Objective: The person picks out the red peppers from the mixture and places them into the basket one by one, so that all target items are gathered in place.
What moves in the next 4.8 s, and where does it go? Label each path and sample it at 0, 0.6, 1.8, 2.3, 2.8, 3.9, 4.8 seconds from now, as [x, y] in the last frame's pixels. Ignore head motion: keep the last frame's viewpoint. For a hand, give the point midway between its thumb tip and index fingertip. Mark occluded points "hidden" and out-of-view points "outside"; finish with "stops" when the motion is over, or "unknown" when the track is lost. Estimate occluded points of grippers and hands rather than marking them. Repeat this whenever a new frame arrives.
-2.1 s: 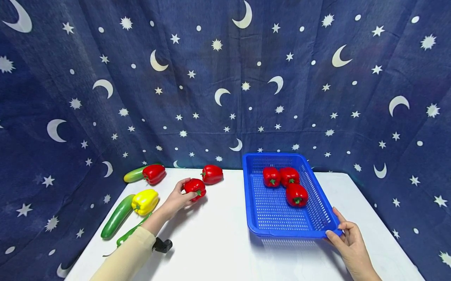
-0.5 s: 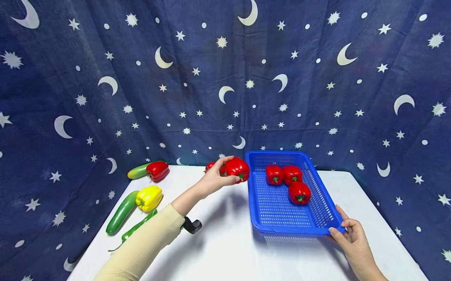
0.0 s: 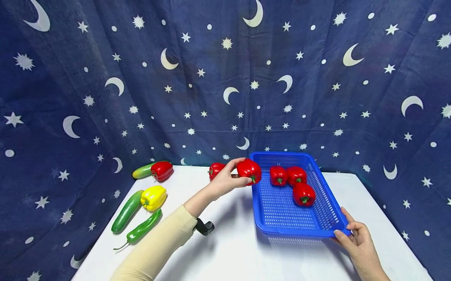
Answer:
red bell pepper: [249, 172] [263, 174] [284, 180] [285, 189] [285, 189] [287, 193] [286, 196]
left hand: [249, 170] [265, 172] [287, 180] [287, 186] [288, 187] [289, 190] [286, 194]

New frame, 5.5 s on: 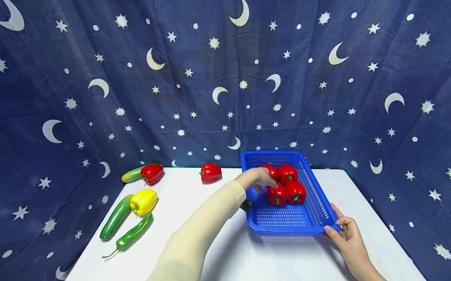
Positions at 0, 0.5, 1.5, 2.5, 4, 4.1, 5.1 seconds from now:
left hand: [276, 185] [276, 180] [268, 166] [230, 158] [213, 169] [213, 170] [215, 178]

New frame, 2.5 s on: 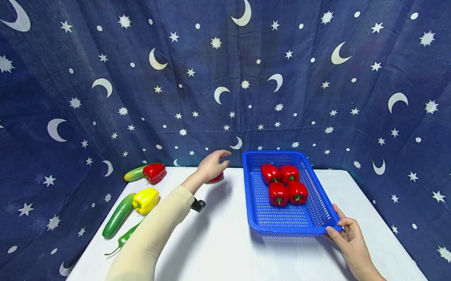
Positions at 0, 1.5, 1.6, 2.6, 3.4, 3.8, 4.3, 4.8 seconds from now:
red bell pepper: [214, 176] [215, 172] [215, 172] [216, 179] [217, 187] stops
left hand: [231, 158] [215, 169] [215, 169] [216, 178] [220, 185] [224, 179] [222, 183] [220, 187]

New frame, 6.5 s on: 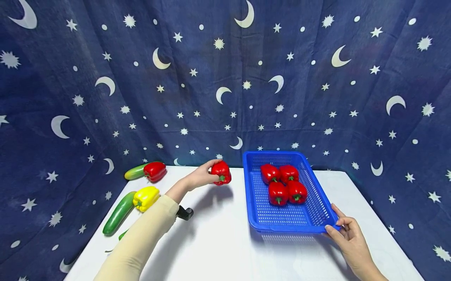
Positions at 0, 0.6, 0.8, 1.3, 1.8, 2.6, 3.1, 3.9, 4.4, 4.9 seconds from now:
red bell pepper: [221, 173] [242, 170] [255, 174] [270, 182] [288, 190] [299, 199] [301, 209] [305, 214] stops
left hand: [223, 170] [245, 167] [257, 171] [273, 180] [294, 188] [302, 198] [305, 207] [308, 213] stops

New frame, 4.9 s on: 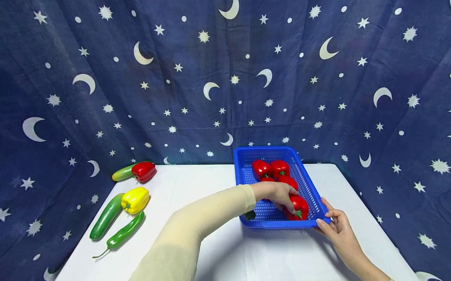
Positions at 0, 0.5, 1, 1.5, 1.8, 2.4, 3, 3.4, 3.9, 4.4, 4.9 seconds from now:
left hand: [300, 207] [298, 207] [295, 203] [297, 198] [297, 185] [261, 159] [219, 153] [195, 157] [171, 161] [148, 163] [144, 168]

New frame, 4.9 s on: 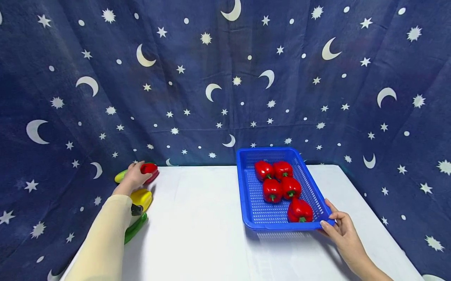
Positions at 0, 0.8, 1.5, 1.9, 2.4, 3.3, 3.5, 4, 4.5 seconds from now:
red bell pepper: [148, 173] [151, 174] [155, 176] [166, 178] [182, 182] [200, 191] stops
left hand: [146, 169] [149, 174] [154, 176] [166, 177] [186, 180] [203, 186] [200, 179] [201, 186] [201, 189]

